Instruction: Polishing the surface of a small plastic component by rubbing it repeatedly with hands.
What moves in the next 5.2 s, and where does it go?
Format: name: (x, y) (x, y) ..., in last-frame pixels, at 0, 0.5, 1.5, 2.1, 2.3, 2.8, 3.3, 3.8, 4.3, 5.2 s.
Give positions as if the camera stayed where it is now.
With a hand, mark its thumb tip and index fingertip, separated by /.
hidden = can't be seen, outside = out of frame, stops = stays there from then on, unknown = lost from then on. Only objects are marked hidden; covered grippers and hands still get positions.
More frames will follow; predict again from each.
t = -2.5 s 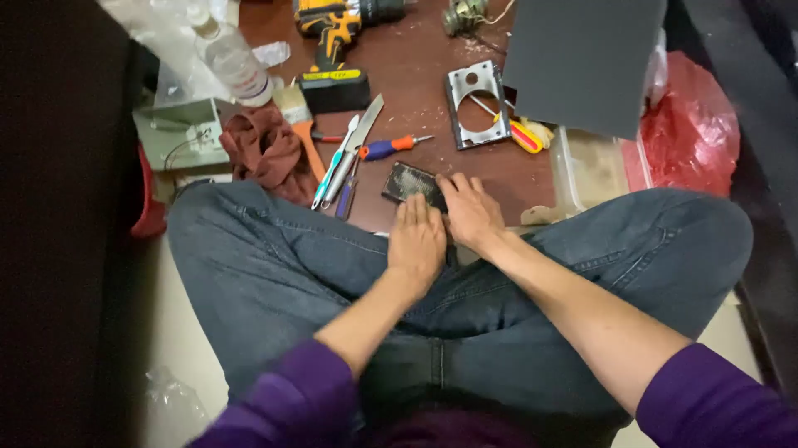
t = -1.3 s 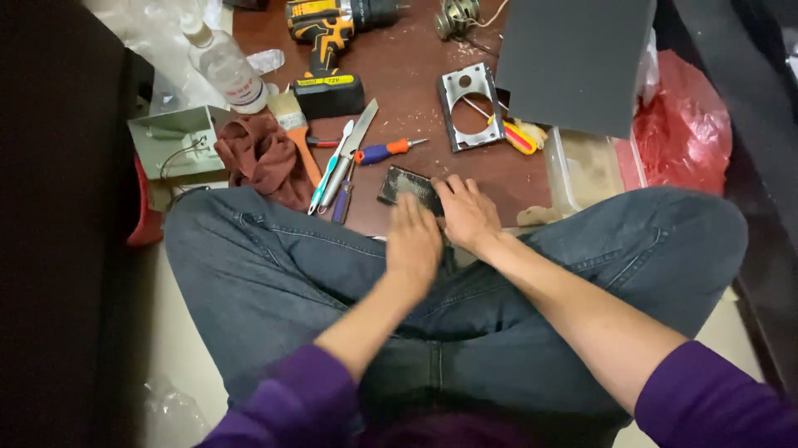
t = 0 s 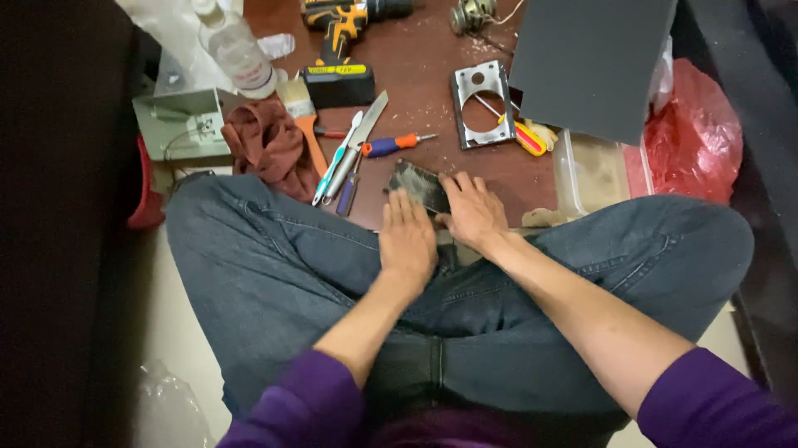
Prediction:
small tan piece of sandpaper: hidden hidden hidden hidden hidden (405, 188) (401, 200) (392, 193) (389, 192) (400, 198)
left hand: (419, 224)/(411, 198) (406, 203)/(400, 175) (408, 224)/(407, 191) (421, 224)/(415, 196) (430, 227)/(416, 194) (431, 215)/(412, 188) (396, 192)/(381, 186) (395, 193)/(385, 189) (392, 189)/(391, 185) (402, 220)/(410, 209)
right hand: (441, 216)/(444, 176) (428, 235)/(451, 199) (431, 222)/(440, 181) (433, 218)/(439, 179) (432, 213)/(438, 177) (442, 212)/(443, 180) (434, 222)/(436, 182) stops

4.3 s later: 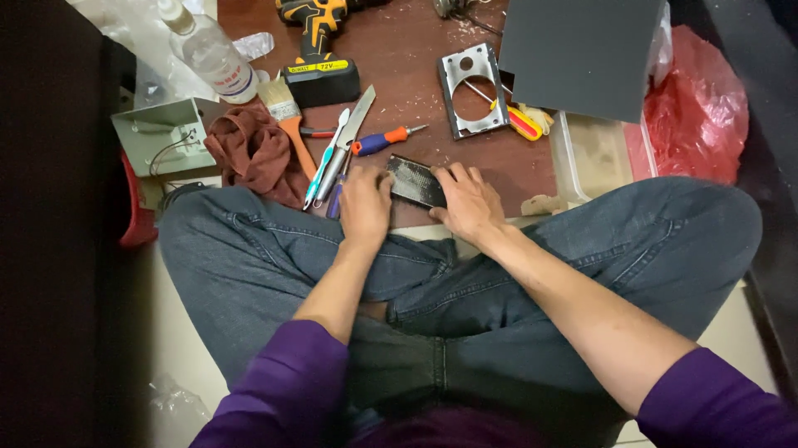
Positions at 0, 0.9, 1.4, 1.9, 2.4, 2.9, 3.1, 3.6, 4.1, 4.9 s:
left hand: (387, 181)/(385, 176) (399, 211)/(406, 200) (381, 186)/(382, 185) (381, 193)/(385, 191) (386, 195)/(388, 195) (384, 205)/(388, 205) (382, 196)/(386, 195) (387, 205)/(392, 203) (387, 206)/(393, 203) (382, 185)/(374, 178)

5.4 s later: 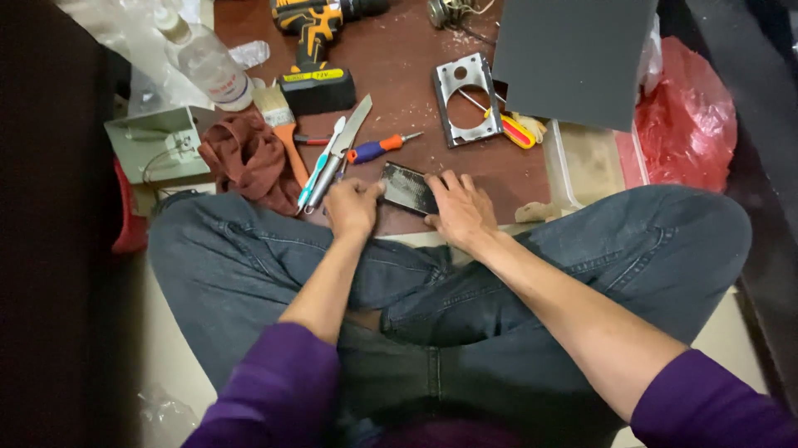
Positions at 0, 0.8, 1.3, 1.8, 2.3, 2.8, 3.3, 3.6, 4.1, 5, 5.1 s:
small tan piece of sandpaper: (374, 187) (381, 187) (388, 193) (395, 201) (396, 204) (397, 208) hidden hidden hidden hidden hidden
left hand: (378, 190)/(372, 194) (378, 188)/(374, 191) (380, 169)/(373, 173) (396, 203)/(392, 204) (373, 186)/(370, 194) (393, 207)/(388, 205) (387, 196)/(384, 200) (384, 192)/(381, 194) (384, 200)/(383, 199) (388, 199)/(386, 198) (396, 213)/(395, 211)
right hand: (428, 218)/(429, 180) (431, 216)/(433, 180) (429, 222)/(424, 181) (412, 211)/(424, 166) (411, 210)/(424, 162) (412, 213)/(424, 167) (413, 210)/(425, 165) (410, 214)/(421, 169) (412, 211)/(426, 167) stops

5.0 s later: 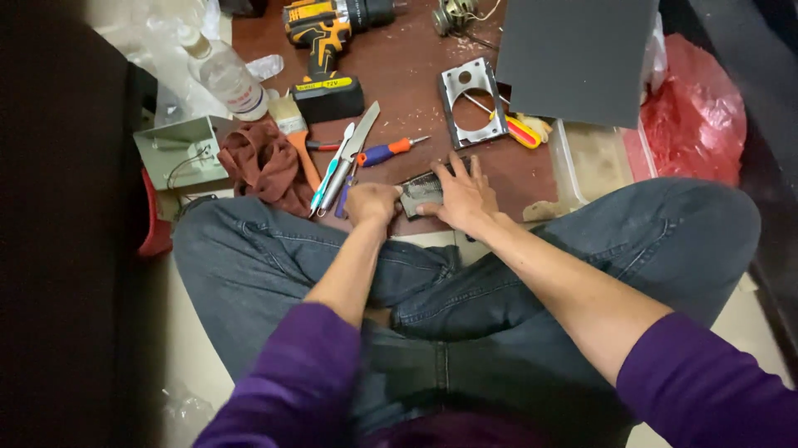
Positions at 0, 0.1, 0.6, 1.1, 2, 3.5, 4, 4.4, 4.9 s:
left hand: (397, 198)/(395, 197) (405, 213)/(404, 210) (400, 199)/(396, 200) (400, 198)/(394, 195) (401, 199)/(395, 196) (407, 215)/(404, 200) (428, 224)/(418, 202) (424, 221)/(415, 192) (414, 210)/(402, 183)
right hand: (420, 209)/(435, 167) (420, 208)/(436, 165) (420, 208)/(435, 166) (422, 206)/(440, 165) (420, 209)/(437, 166) (435, 221)/(442, 176) (435, 225)/(446, 180) stops

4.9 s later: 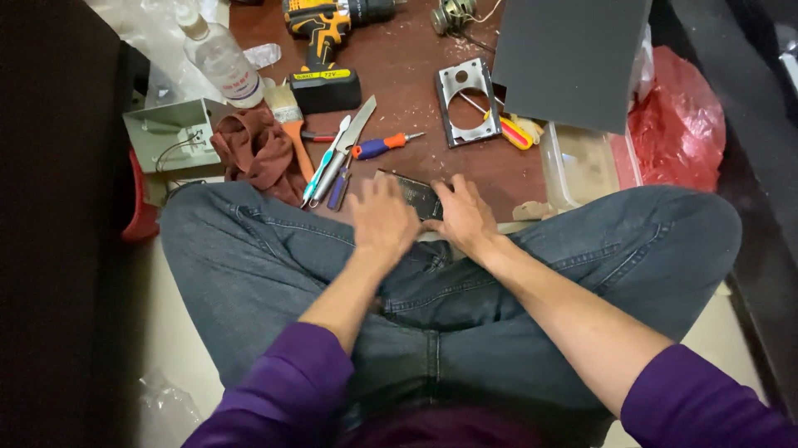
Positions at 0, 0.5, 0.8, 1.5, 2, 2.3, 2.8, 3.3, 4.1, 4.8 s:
small tan piece of sandpaper: (386, 186) (382, 183) (386, 180) (387, 177) (388, 175) (383, 174) hidden hidden (371, 170) (368, 167)
left hand: (405, 210)/(394, 182) (395, 205)/(381, 177) (397, 205)/(383, 176) (420, 204)/(415, 181) (399, 199)/(390, 172) (398, 200)/(384, 170) (421, 217)/(408, 203) (426, 224)/(415, 207) (374, 187)/(374, 175) (402, 178)/(410, 174)

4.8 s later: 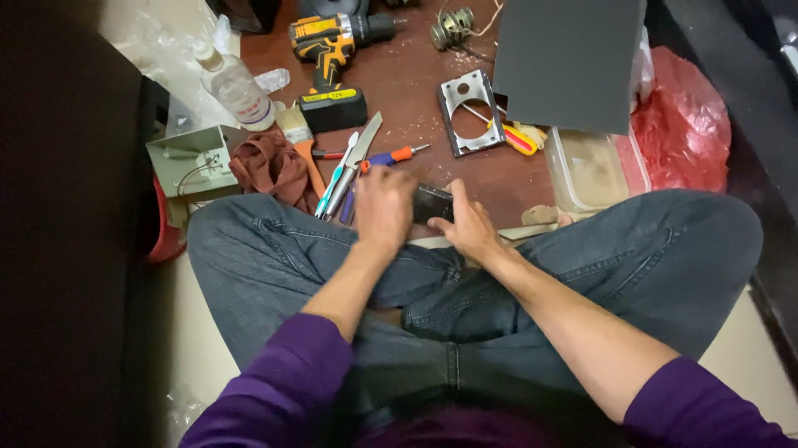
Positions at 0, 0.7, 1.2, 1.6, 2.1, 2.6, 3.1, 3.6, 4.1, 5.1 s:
left hand: (410, 190)/(417, 186) (376, 184)/(379, 173) (392, 186)/(390, 173) (390, 191)/(393, 180) (395, 196)/(399, 194) (393, 192)/(400, 189) (407, 202)/(415, 198) (413, 209)/(420, 203) (424, 214)/(430, 201) (420, 211)/(418, 209)

